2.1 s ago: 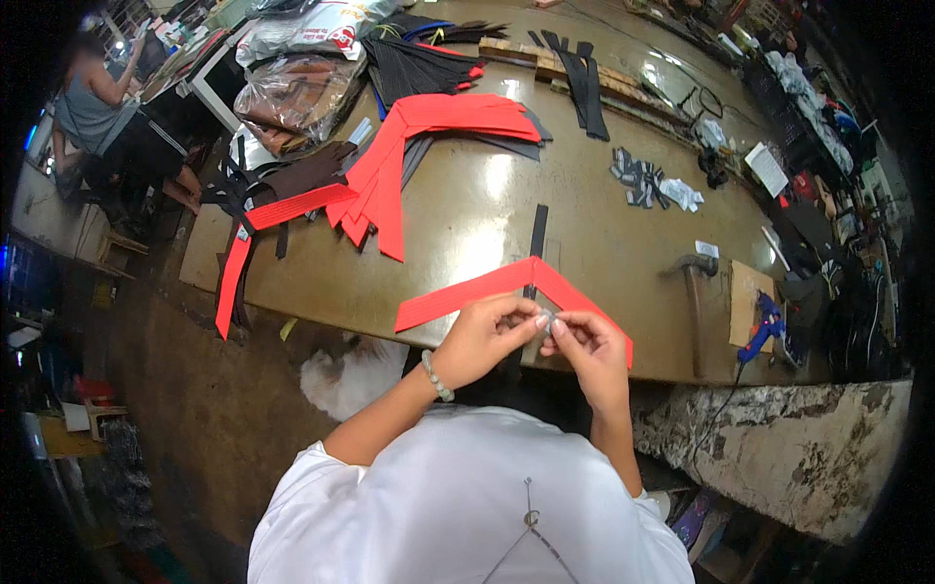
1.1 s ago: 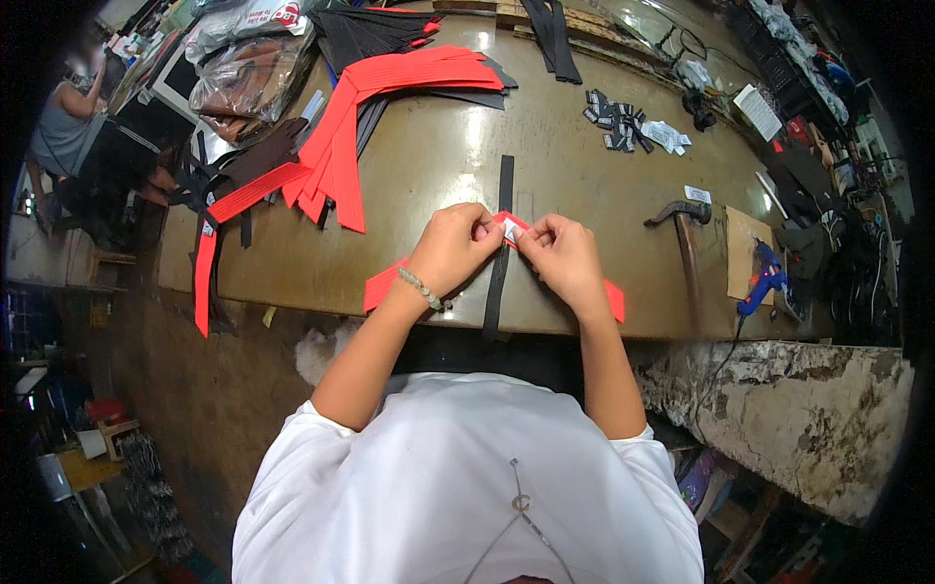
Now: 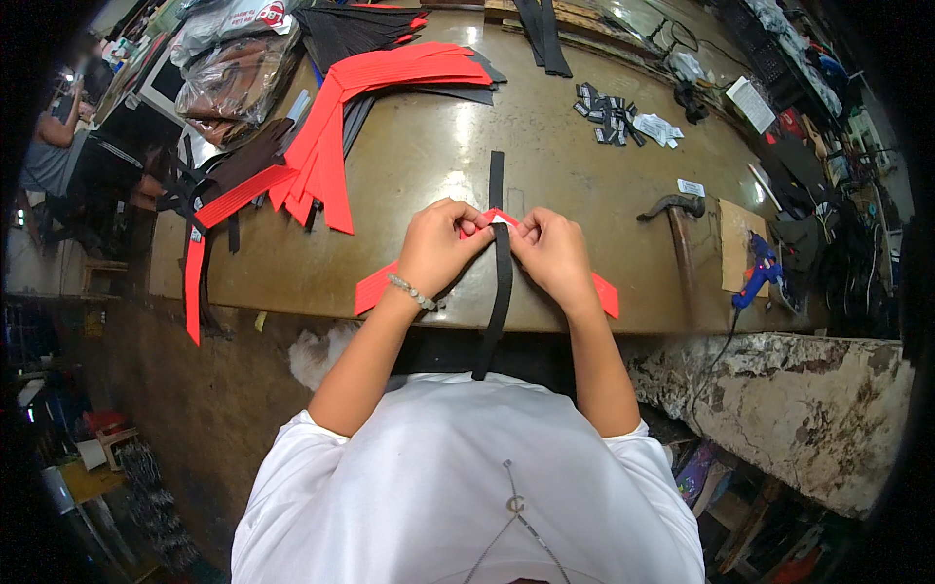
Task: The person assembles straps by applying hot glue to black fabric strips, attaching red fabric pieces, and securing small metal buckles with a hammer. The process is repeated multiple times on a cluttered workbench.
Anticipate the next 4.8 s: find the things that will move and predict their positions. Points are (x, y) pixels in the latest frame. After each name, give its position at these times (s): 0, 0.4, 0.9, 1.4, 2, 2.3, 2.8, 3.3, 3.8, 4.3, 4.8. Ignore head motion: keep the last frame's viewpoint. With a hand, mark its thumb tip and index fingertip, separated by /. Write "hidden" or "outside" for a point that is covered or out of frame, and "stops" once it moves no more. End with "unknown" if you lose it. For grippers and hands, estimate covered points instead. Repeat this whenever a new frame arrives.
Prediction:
red V-shaped fabric piece: (491, 216) (519, 240) (523, 239) (519, 244) (477, 233) (482, 230) (476, 230) (439, 131) (209, 230) (196, 197) (195, 198)
black fabric strip: (503, 251) (497, 214) (495, 153) (504, 152) (503, 158) (503, 158) (503, 158) (485, 99) (231, 201) (230, 212) (230, 212)
small white label: (501, 220) (506, 234) (506, 234) (506, 234) (506, 234) (506, 234) (506, 234) (462, 137) hidden hidden hidden
wooden-handled hammer: (681, 242) (681, 242) (681, 242) (681, 242) (548, 245) (613, 221) (689, 237) stops
left hand: (486, 234)/(477, 224) (487, 238)/(475, 229) (496, 239)/(499, 211) (487, 241)/(495, 214) (424, 231)/(433, 203) (492, 235)/(477, 211) (465, 243)/(458, 215) (391, 148)/(391, 136) (210, 245)/(178, 227) (195, 226)/(172, 217) (221, 240)/(215, 225)
right hand: (507, 232)/(523, 237) (504, 199)/(496, 186) (542, 156)/(534, 133) (617, 253)/(630, 233) (534, 270)/(556, 278) (618, 253)/(617, 263) (690, 255)/(704, 263) (692, 258)/(707, 265) (691, 265)/(706, 272) (618, 127)/(626, 125) (551, 68)/(563, 79)

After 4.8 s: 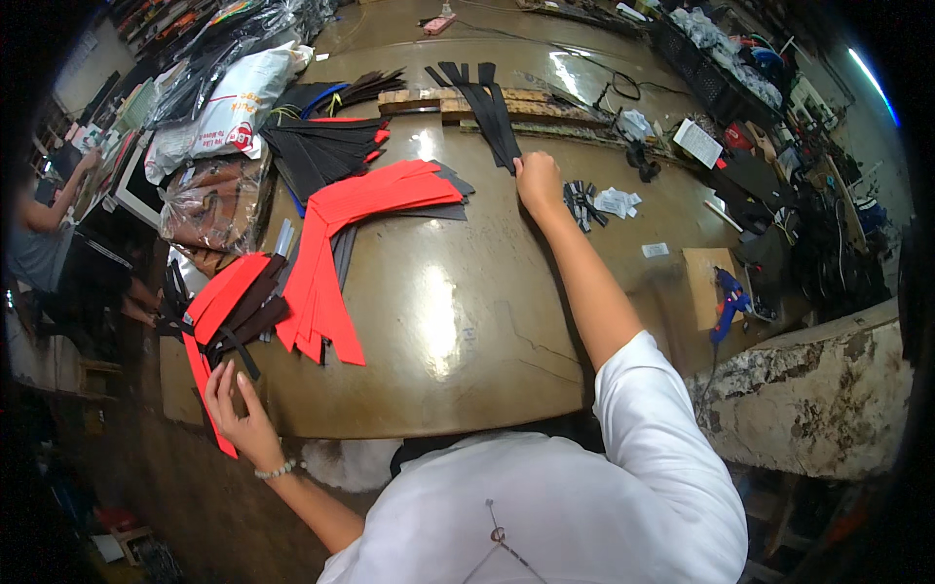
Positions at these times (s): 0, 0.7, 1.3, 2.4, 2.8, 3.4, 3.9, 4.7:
blue hot glue gun: (730, 299) (730, 299) (730, 299) (730, 299) (733, 289) (541, 312) (514, 314) (731, 289)
black fabric strip: (504, 134) (503, 134) (482, 267) (478, 298) stops
left hand: (238, 376)/(228, 362) (321, 343)/(315, 327) (495, 332)/(490, 334) (493, 426)/(489, 396) (493, 426)/(490, 396) (493, 426)/(490, 397) (494, 427)/(490, 395) (319, 213)/(307, 212)
right hand: (510, 159)/(522, 166) (512, 164)/(524, 169) (500, 356)/(494, 352) (646, 266)/(673, 241) (720, 289)/(743, 290) (536, 330)/(549, 290) (537, 313)/(535, 284) (681, 285)/(685, 266)

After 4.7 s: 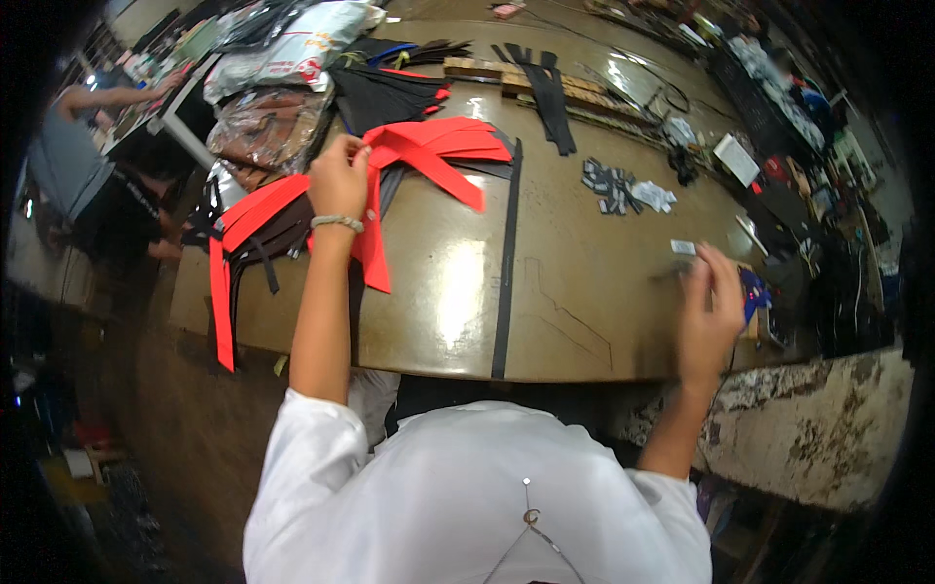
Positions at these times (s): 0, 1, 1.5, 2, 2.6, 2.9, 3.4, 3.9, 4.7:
blue hot glue gun: (754, 292) (754, 292) (754, 292) (717, 248) (564, 261) (566, 305) (758, 313) stops
red V-shaped fabric piece: (383, 143) (508, 272) (512, 273) (509, 273) (508, 274) (509, 274) (509, 275) (514, 278) (519, 288)
small black label: hidden hidden hidden hidden hidden hidden hidden (612, 197) (543, 308)
left hand: (375, 144)/(363, 142) (488, 272)/(479, 267) (493, 288)/(509, 274) (492, 282)/(497, 267) (493, 278)/(497, 267) (492, 276)/(495, 267) (477, 302)/(480, 290) (481, 305)/(486, 293) (487, 317)/(492, 303)
right hand: (706, 268)/(711, 253) (522, 280)/(526, 267) (589, 288)/(593, 269) (703, 262)/(718, 256) (557, 278)/(580, 249) (570, 315)/(588, 287) (738, 317)/(735, 336) (596, 209)/(602, 211) (547, 311)/(547, 295)

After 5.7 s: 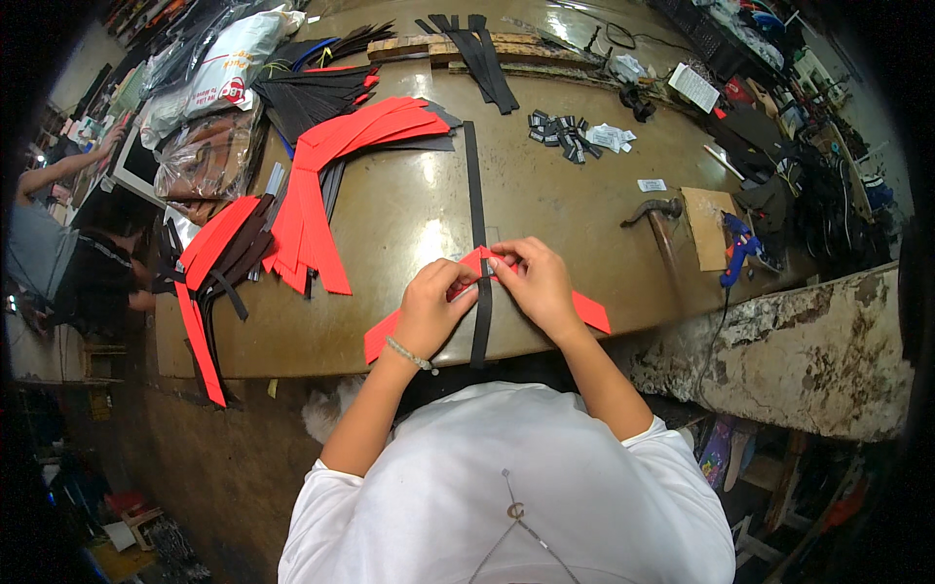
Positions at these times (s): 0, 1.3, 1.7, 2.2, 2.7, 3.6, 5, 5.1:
wooden-handled hammer: (662, 242) (662, 242) (662, 242) (662, 242) (662, 242) (532, 262) (641, 233) (641, 233)
black fabric strip: (479, 237) (474, 209) (472, 199) (473, 205) (472, 204) (476, 204) (482, 241) (463, 255)
red V-shaped fabric piece: (479, 257) (493, 266) (487, 259) (488, 257) (500, 266) (469, 264) (482, 279) (474, 274)
left hand: (473, 291)/(470, 277) (482, 273)/(477, 248) (479, 271)/(477, 248) (478, 272)/(477, 245) (479, 272)/(480, 246) (461, 287)/(452, 266) (463, 265)/(459, 260) (456, 263)/(452, 256)
right hand: (493, 259)/(496, 248) (489, 235)/(497, 223) (519, 286)/(489, 268) (521, 282)/(493, 267) (548, 273)/(532, 245) (539, 276)/(560, 283) (488, 249)/(467, 210) (492, 260)/(471, 214)

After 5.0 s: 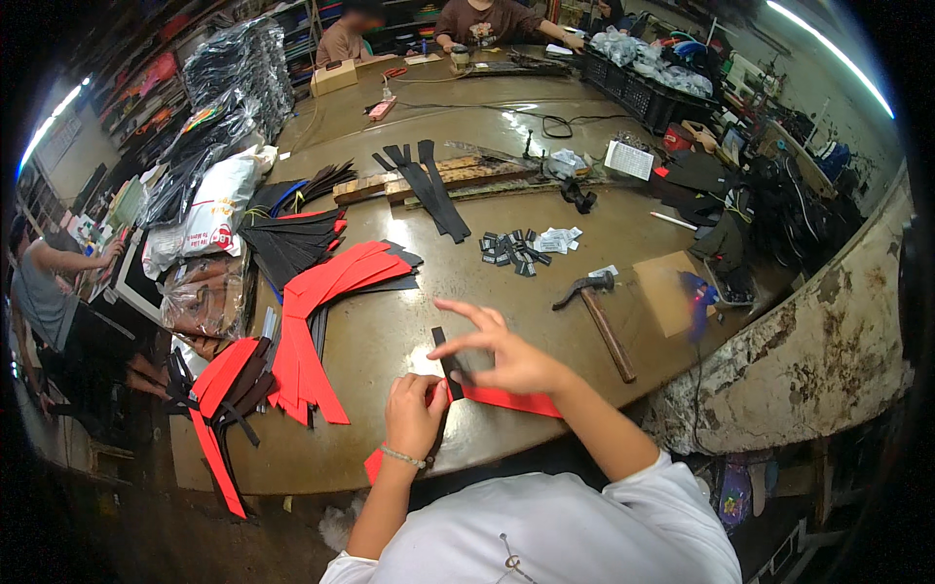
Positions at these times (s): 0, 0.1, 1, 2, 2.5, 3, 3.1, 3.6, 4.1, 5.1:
blue hot glue gun: (700, 299) (700, 299) (700, 299) (698, 293) (695, 292) (698, 293) (698, 295) (697, 295) (709, 284) (499, 365)
black fabric strip: (450, 368) (439, 379) (466, 404) stops
red V-shaped fabric piece: (470, 390) (463, 386) (457, 376) (454, 381) stops
left hand: (441, 387)/(437, 383) (436, 386)/(431, 381) (448, 391)/(452, 377) (446, 411)/(441, 391) (448, 412)/(439, 389) unknown
right hand: (458, 373)/(433, 343) (465, 380)/(440, 344) (475, 402)/(463, 394) (688, 298)/(715, 290) (687, 293)/(710, 284) (688, 294)/(710, 288) (689, 294)/(712, 288) (687, 296)/(710, 290) (697, 285)/(717, 270) (499, 380)/(506, 345)

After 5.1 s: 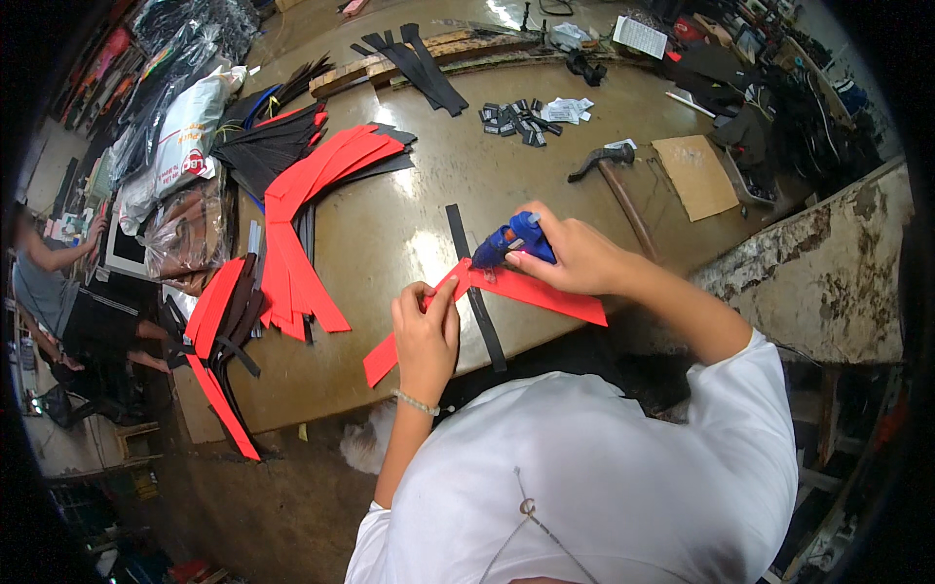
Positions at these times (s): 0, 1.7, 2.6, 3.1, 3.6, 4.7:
blue hot glue gun: (517, 239) (728, 181) stops
red V-shaped fabric piece: (467, 273) (467, 247) stops
small white label: hidden (471, 327) (495, 332) (466, 321) (483, 299) (480, 303)
small white label: hidden hidden (342, 354) (448, 376) (441, 334) (432, 337)
left hand: (449, 306)/(453, 282) (465, 317)/(459, 295) (319, 329)/(311, 308) (452, 334)/(467, 324) (478, 310)/(474, 295) (468, 310)/(466, 302)
right hand: (515, 261)/(520, 221) (476, 342)/(476, 325) (501, 338)/(494, 327) (486, 336)/(472, 326) (490, 303)/(481, 292) (489, 302)/(483, 296)

